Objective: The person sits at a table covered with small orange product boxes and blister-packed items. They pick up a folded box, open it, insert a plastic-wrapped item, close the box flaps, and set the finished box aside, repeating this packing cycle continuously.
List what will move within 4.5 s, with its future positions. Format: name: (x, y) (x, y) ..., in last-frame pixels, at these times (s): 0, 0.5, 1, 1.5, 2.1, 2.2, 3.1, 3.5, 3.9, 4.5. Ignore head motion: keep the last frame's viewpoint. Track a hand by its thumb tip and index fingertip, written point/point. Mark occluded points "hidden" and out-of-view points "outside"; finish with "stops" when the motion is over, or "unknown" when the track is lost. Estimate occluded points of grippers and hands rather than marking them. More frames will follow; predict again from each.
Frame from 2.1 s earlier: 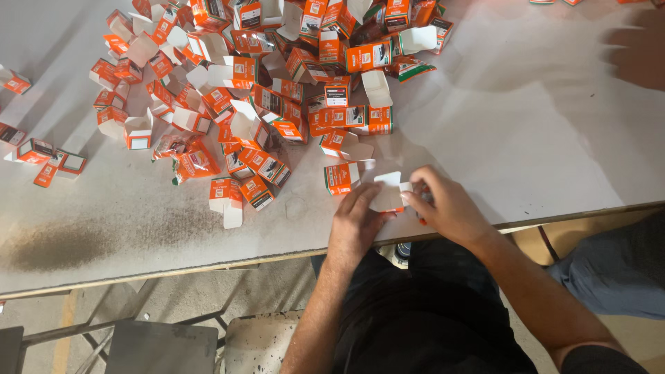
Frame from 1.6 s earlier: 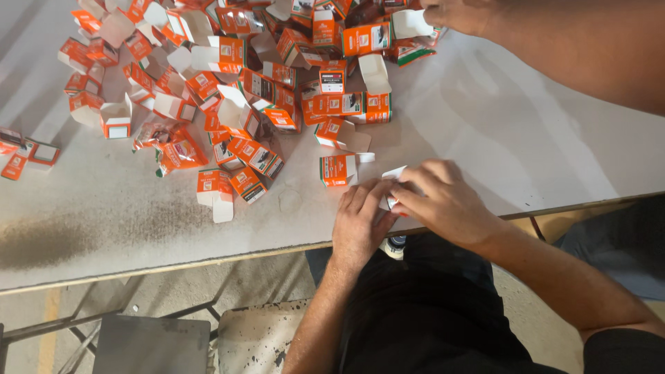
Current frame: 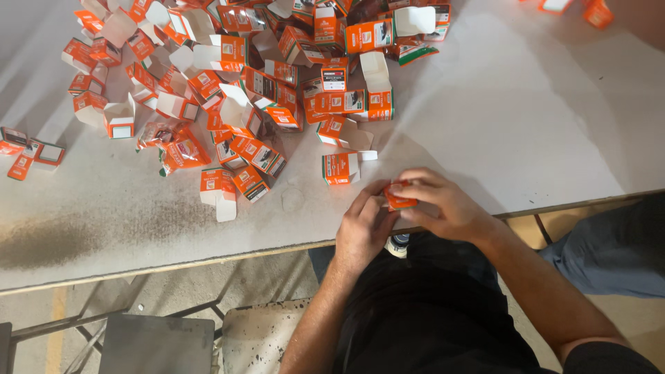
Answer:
small orange product box: (399, 195) (396, 195) (515, 63) stops
small orange product box: (340, 168) (340, 168) (340, 168) (340, 168) (341, 163) (349, 175) (396, 185) stops
orange plastic-wrapped item: (415, 50) (415, 50) (418, 53) (448, 177) (424, 204) (424, 203) (426, 182) (430, 183) (401, 194) (394, 190)
left hand: (400, 214)/(388, 198) (396, 219)/(394, 206) (407, 62)/(410, 49) (435, 164)/(434, 166) (341, 182)/(349, 157) (344, 182)/(352, 158) (396, 205)/(383, 178) (401, 205)/(387, 171) (404, 208)/(391, 176) (400, 211)/(389, 190)
right hand: (408, 217)/(397, 195) (401, 224)/(398, 200) (428, 186)/(425, 171) (415, 189)/(447, 154) (419, 198)/(416, 190) (415, 196)/(419, 190) (406, 196)/(424, 171) (439, 200)/(432, 173) (405, 191)/(402, 183) (402, 210)/(396, 184)

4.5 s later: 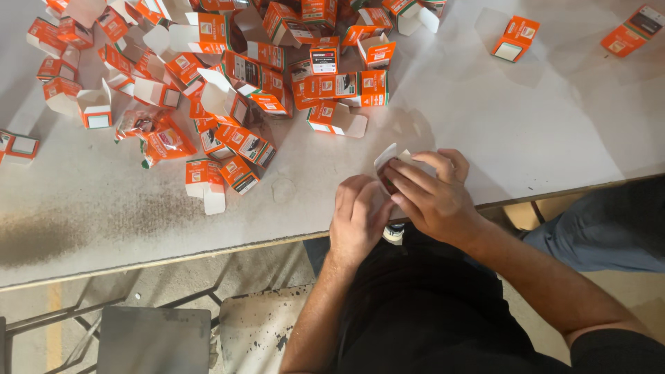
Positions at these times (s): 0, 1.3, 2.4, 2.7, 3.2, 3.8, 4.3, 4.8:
small orange product box: (391, 175) (394, 187) (508, 66) stops
small orange product box: (330, 117) (330, 117) (330, 117) (330, 117) (336, 118) (389, 187) (387, 181) (383, 182)
orange plastic-wrapped item: hidden hidden (359, 8) (424, 146) (445, 180) (418, 186) (433, 171) (382, 188)
left hand: (395, 198)/(384, 177) (397, 206)/(384, 184) (362, 15)/(362, 7) (423, 176)/(415, 159) (328, 133)/(338, 112) (379, 195)/(367, 177) (394, 193)/(374, 164) (387, 194)/(375, 160)
right hand: (397, 196)/(390, 171) (400, 197)/(397, 185) (464, 148)/(464, 108) (447, 125)/(413, 114) (457, 150)/(429, 152) (401, 177)/(405, 172) (417, 188)/(429, 159) (393, 194)/(384, 175)

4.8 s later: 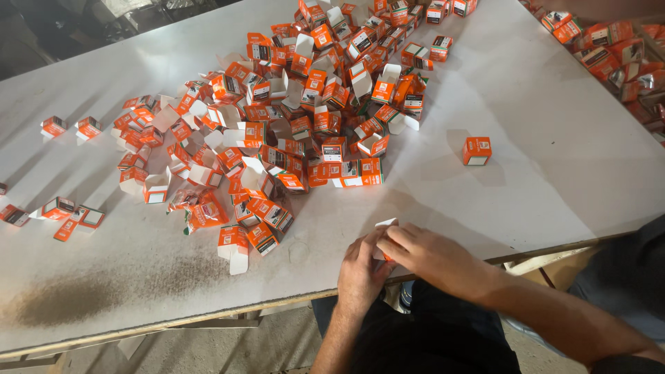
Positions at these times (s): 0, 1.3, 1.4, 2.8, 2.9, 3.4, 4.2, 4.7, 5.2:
small orange product box: (386, 245) (383, 236) (385, 234) (394, 242) (396, 242) (397, 234) (391, 239) (392, 243) (466, 174)
left hand: (394, 263)/(380, 230) (386, 262)/(387, 247) (388, 261)/(387, 246) (399, 261)/(386, 240) (398, 260)/(392, 240) (406, 256)/(401, 241) (396, 261)/(391, 250) (392, 263)/(387, 246) (364, 128)/(365, 119)
right hand: (398, 260)/(389, 243) (396, 262)/(391, 235) (395, 256)/(389, 236) (402, 251)/(396, 237) (403, 251)/(399, 238) (413, 248)/(409, 239) (406, 256)/(393, 244) (406, 263)/(394, 248) (464, 203)/(461, 178)

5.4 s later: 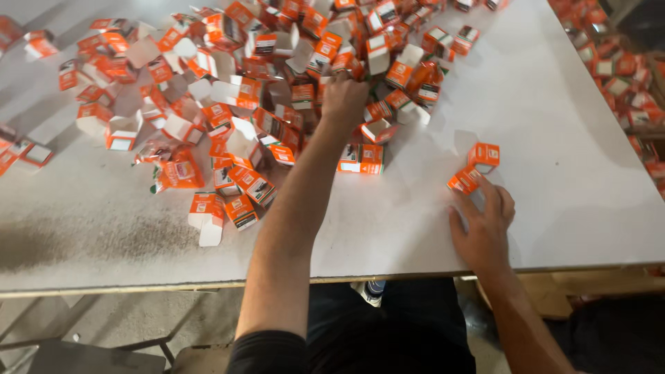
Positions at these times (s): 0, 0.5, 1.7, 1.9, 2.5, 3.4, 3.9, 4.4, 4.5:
small orange product box: (378, 131) (378, 131) (384, 234) stops
orange plastic-wrapped item: hidden (352, 93) (389, 216) (398, 245) (405, 232) (384, 246) (381, 243) hidden hidden
left hand: (364, 96)/(361, 95) (362, 86)/(360, 80) (372, 254)/(371, 230) (369, 252)/(363, 241) (380, 258)/(364, 234) (392, 262)/(381, 229) (386, 262)/(369, 233) (379, 260)/(376, 243) (380, 262)/(377, 246)
right hand: (451, 213)/(454, 192) (441, 209)/(444, 191) (381, 253)/(382, 240) (383, 237)/(386, 228) (392, 232)/(399, 220) (394, 245)/(385, 234) (388, 260)/(389, 236) (385, 263)/(384, 243) (387, 253)/(385, 239)

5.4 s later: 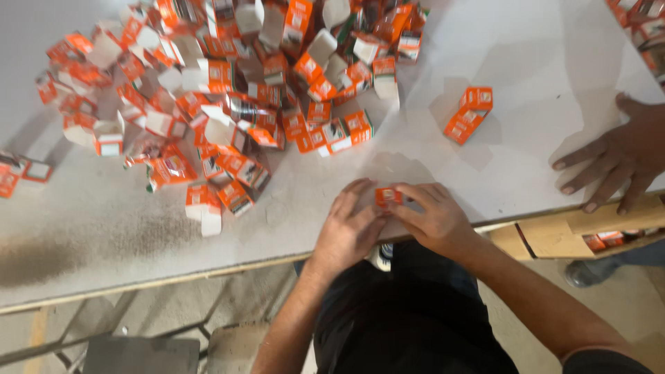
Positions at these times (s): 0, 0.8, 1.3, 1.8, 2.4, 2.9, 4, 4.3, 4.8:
small orange product box: (389, 197) (446, 134) stops
small orange product box: (334, 132) (334, 132) (334, 132) (337, 134) (362, 190) (374, 229) (368, 198) (369, 200) (372, 194)
small orange product box: (359, 126) (359, 126) (359, 126) (359, 126) (385, 174) (374, 168) stops
orange plastic-wrapped item: hidden (371, 17) (445, 186) (417, 201) (399, 178) hidden (376, 196) stops
left hand: (376, 221)/(377, 205) (392, 45)/(390, 25) (438, 185)/(439, 171) (314, 149)/(326, 131) (385, 215)/(359, 162) (361, 249)/(367, 231) (375, 219)/(363, 181) (378, 218)/(367, 185) (377, 221)/(362, 197)
right hand: (404, 217)/(393, 204) (427, 192)/(429, 181) (452, 192)/(450, 146) (421, 170)/(413, 184) (378, 172)/(381, 163) (388, 219)/(386, 212) (388, 224)/(378, 196) (374, 209)/(376, 186) (379, 214)/(379, 198)

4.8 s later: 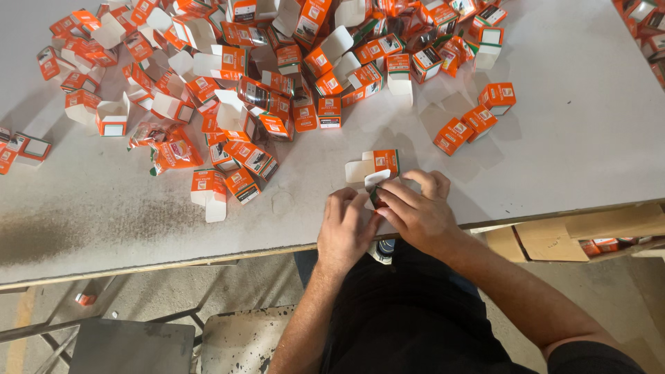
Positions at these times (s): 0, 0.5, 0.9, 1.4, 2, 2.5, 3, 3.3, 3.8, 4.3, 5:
small orange product box: (377, 190) (380, 190) (376, 189) (377, 195) (378, 203) (381, 206) (452, 137) stops
small orange product box: (382, 163) (382, 163) (382, 163) (382, 163) (382, 163) (382, 163) (379, 182) (368, 176) (379, 209) stops
orange plastic-wrapped item: (454, 54) (454, 54) (454, 54) (454, 54) (454, 54) (454, 54) (454, 54) (443, 51) (409, 196) (409, 204) hidden
left hand: (379, 217)/(366, 193) (376, 213)/(377, 190) (371, 211)/(371, 195) (373, 217)/(371, 201) (374, 218)/(359, 199) (377, 227)/(377, 213) (374, 200)/(385, 175) (350, 211)/(339, 181) (371, 231)/(366, 193) (367, 226)/(383, 212) (383, 229)/(369, 213)
right hand: (382, 211)/(382, 195) (385, 218)/(384, 188) (380, 212)/(377, 183) (379, 197)/(382, 187) (377, 213)/(373, 195) (381, 228)/(380, 211) (442, 77)/(439, 66) (433, 56)/(431, 44) (411, 218)/(390, 203) (390, 201)/(389, 189) (382, 200)/(392, 187)

